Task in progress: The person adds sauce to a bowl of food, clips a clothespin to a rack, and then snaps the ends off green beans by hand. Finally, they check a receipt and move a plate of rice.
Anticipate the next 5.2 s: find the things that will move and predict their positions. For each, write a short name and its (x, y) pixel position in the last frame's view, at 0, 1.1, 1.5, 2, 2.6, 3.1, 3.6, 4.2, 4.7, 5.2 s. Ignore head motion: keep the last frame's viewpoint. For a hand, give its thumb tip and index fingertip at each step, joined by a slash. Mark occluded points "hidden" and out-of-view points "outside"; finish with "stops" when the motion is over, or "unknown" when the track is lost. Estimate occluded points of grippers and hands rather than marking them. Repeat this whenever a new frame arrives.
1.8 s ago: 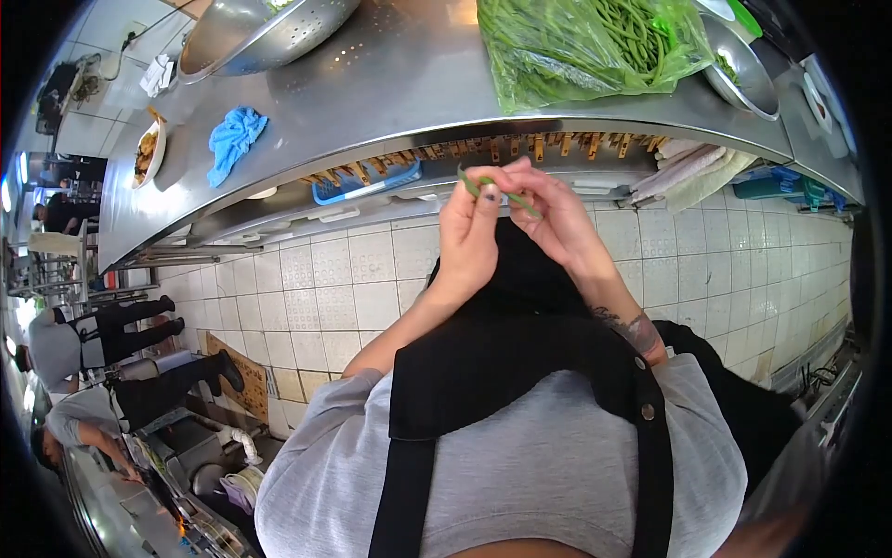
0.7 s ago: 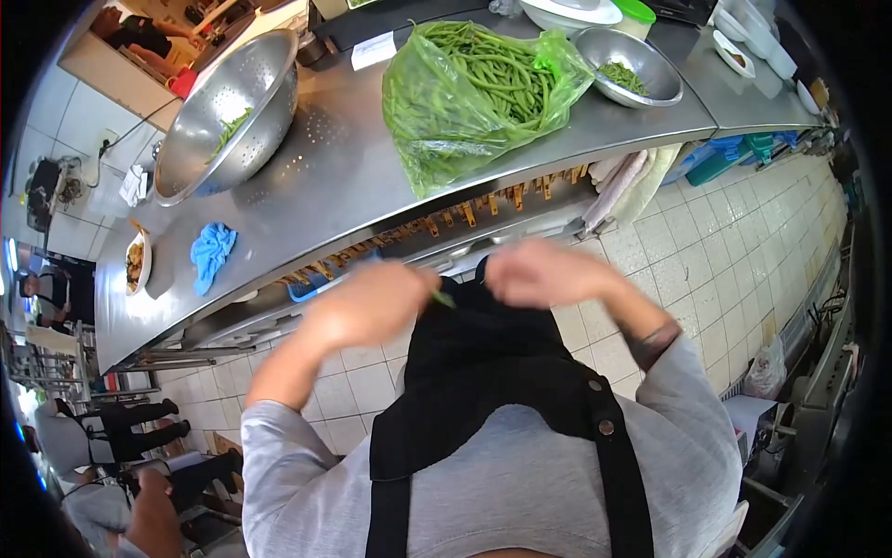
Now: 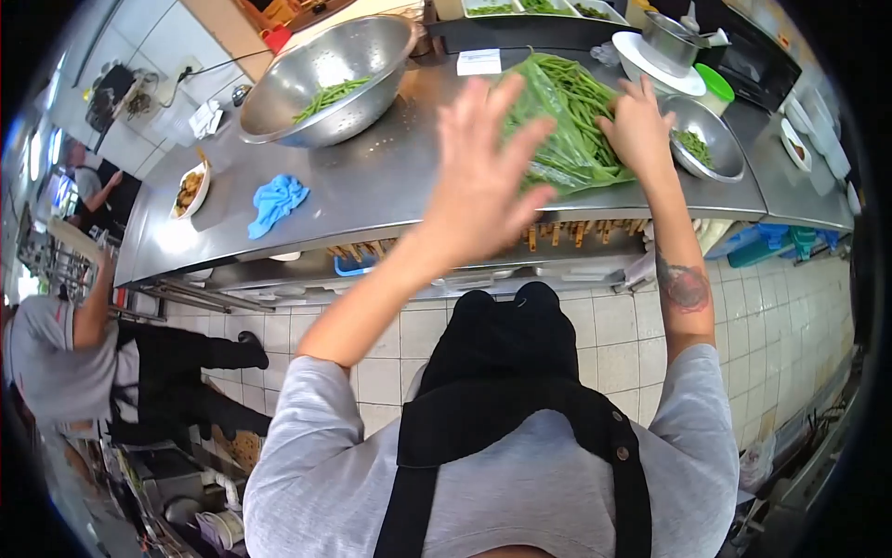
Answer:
green bean: hidden (561, 239) (552, 240) (537, 243) (556, 275) (530, 237) hidden hidden hidden hidden
green bean: hidden hidden hidden hidden hidden hidden (575, 199) (541, 216) (552, 297) (415, 192)
left hand: (544, 188)/(550, 125) (555, 248)/(547, 243) (560, 238)/(560, 243) (515, 208)/(534, 225) (564, 278)/(569, 276) (542, 243)/(539, 247) (561, 216)/(560, 200) (540, 213)/(551, 214) (552, 312)/(560, 310) (417, 226)/(421, 225)
right hand: (609, 118)/(619, 116) (585, 242)/(581, 227) (585, 224)/(576, 221) (551, 269)/(546, 270) (632, 154)/(621, 168) (619, 137)/(620, 129) (607, 195)/(617, 189) (558, 238)/(551, 241) (571, 336)/(563, 329) (756, 201)/(743, 206)

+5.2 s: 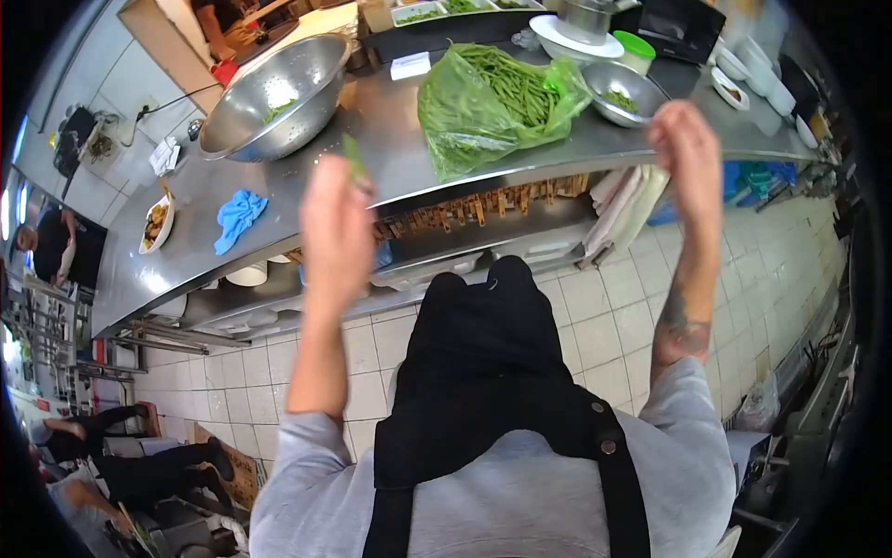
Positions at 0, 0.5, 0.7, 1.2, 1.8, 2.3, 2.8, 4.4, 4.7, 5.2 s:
white paper receipt: hidden hidden hidden hidden (75, 112) (71, 110) (43, 148) (85, 197) (114, 138) (171, 99)
white paper receipt: hidden hidden hidden hidden (77, 109) (75, 107) hidden (82, 156) (116, 136) (174, 92)
left hand: (359, 185)/(363, 186) (256, 52)/(231, 37) (174, 55)/(155, 50) (55, 141)/(38, 155) (71, 116)/(59, 126) (65, 116)/(63, 119) unknown
right hand: (667, 112)/(657, 120) (615, 50)/(614, 35) (601, 40)/(597, 30) outside (152, 50)/(181, 43) (146, 65)/(168, 58) (125, 81)/(134, 77) (82, 145)/(82, 143) (109, 149)/(114, 146) (166, 94)/(178, 90)

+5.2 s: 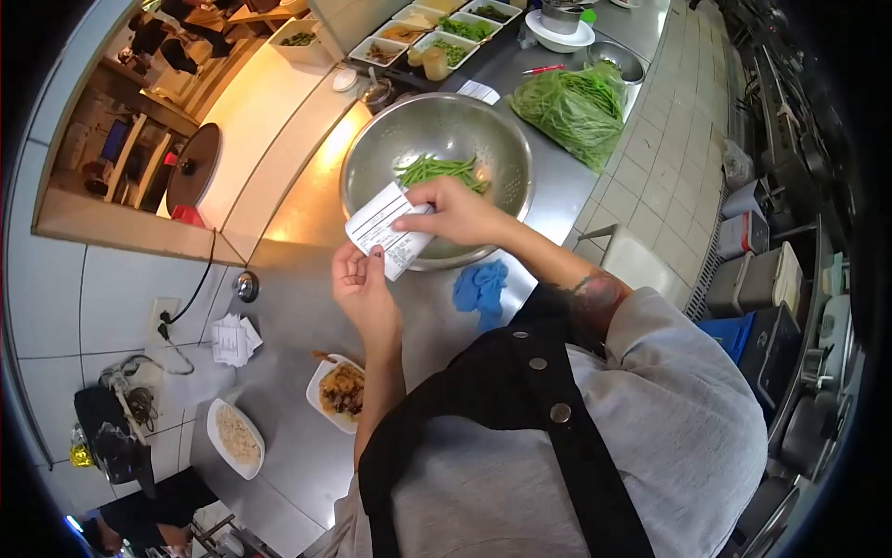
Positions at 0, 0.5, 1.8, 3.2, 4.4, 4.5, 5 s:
white paper receipt: (389, 233) (452, 99) (501, 79) (475, 97) (483, 88) stops
white paper receipt: (385, 223) (491, 68) (540, 28) (628, 37) (650, 45) (649, 42) (641, 36)
left hand: (377, 250)/(351, 230) (450, 108)/(433, 100) (494, 83)/(485, 69) (473, 95)/(466, 96) (476, 89)/(468, 89) (478, 85)/(470, 85) (587, 30)/(579, 20)
right hand: (403, 228)/(400, 216) (492, 44)/(492, 47) (553, 18)/(536, 6) (639, 26)/(632, 15) (660, 37)/(656, 29) (661, 34)/(656, 26) (653, 25)/(649, 18)

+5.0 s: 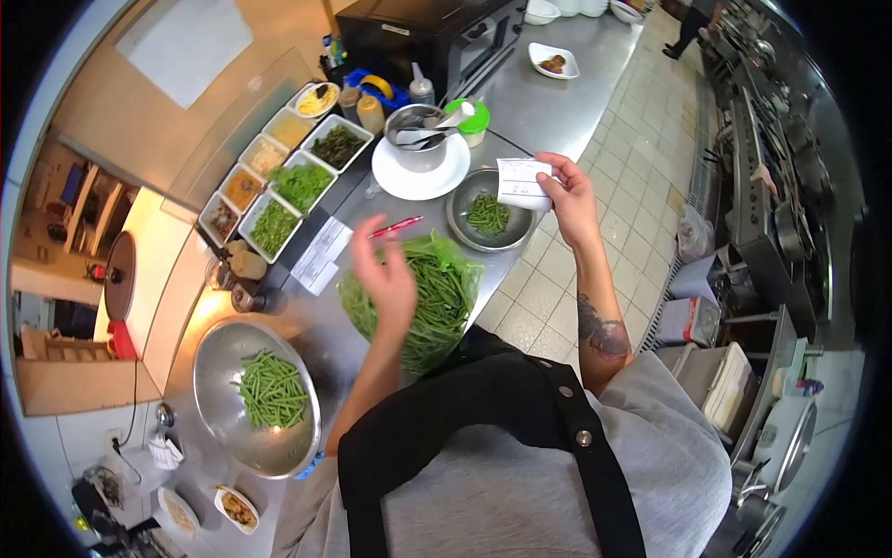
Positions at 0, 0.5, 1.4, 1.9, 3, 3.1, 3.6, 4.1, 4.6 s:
white paper receipt: (524, 183) (306, 272) (148, 455) (164, 453) stops
white plate of rice: (178, 511) (178, 511) (178, 511) (178, 511) (178, 511) (178, 511) (180, 512) (216, 522) (167, 440)
left hand: (390, 237)/(380, 217) (304, 308)/(289, 283) (145, 457)/(137, 459) (180, 493)/(178, 493) (175, 441)/(175, 441) (204, 476)/(198, 482) (193, 508)/(186, 510) (244, 544)/(244, 533) (205, 493)/(199, 483)
right hand: (540, 173)/(537, 156) (429, 245)/(416, 228) (416, 289)/(417, 274) (324, 359)/(322, 345) (280, 415)/(281, 409) (281, 407)/(285, 405) (215, 294)/(231, 294) (258, 183)/(267, 175) (253, 187)/(260, 175)

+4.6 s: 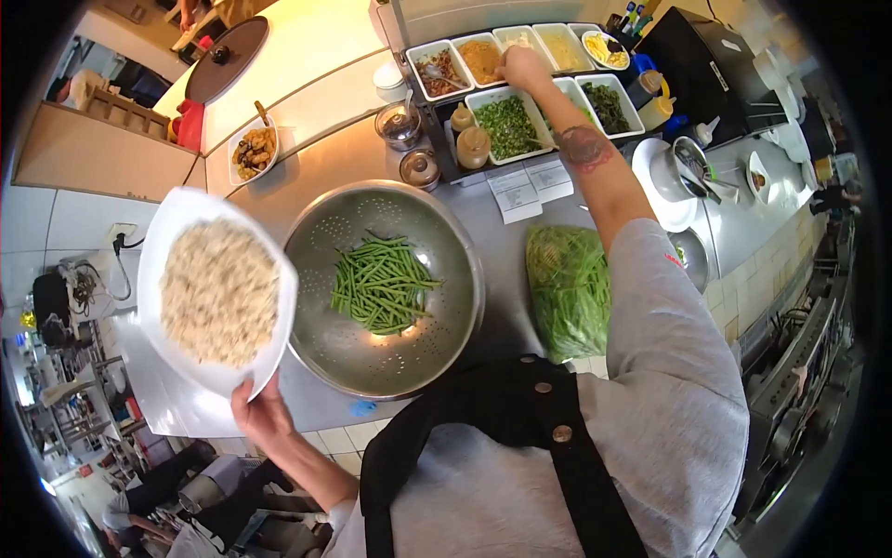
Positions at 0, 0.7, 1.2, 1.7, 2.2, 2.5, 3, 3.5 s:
white plate of rice: (217, 293) (441, 162) (477, 172) (225, 258) (242, 275) (247, 251) (245, 240) hidden
small metal spoon: (498, 68) (510, 41) (489, 111) (494, 67) (502, 72) (502, 72) hidden hidden
left hand: (242, 384)/(230, 359) (421, 255)/(400, 215) (444, 264)/(431, 223) (236, 336)/(229, 313) (248, 327)/(245, 310) (251, 303)/(251, 290) (229, 330)/(240, 315) (394, 498)/(395, 494)
right hand: (499, 69)/(511, 63) (528, 43)/(530, 50) (547, 97)/(550, 89) (505, 66)/(510, 65) (661, 193)/(662, 184) (681, 301)/(682, 296) (575, 387)/(574, 398) (476, 447)/(478, 441)

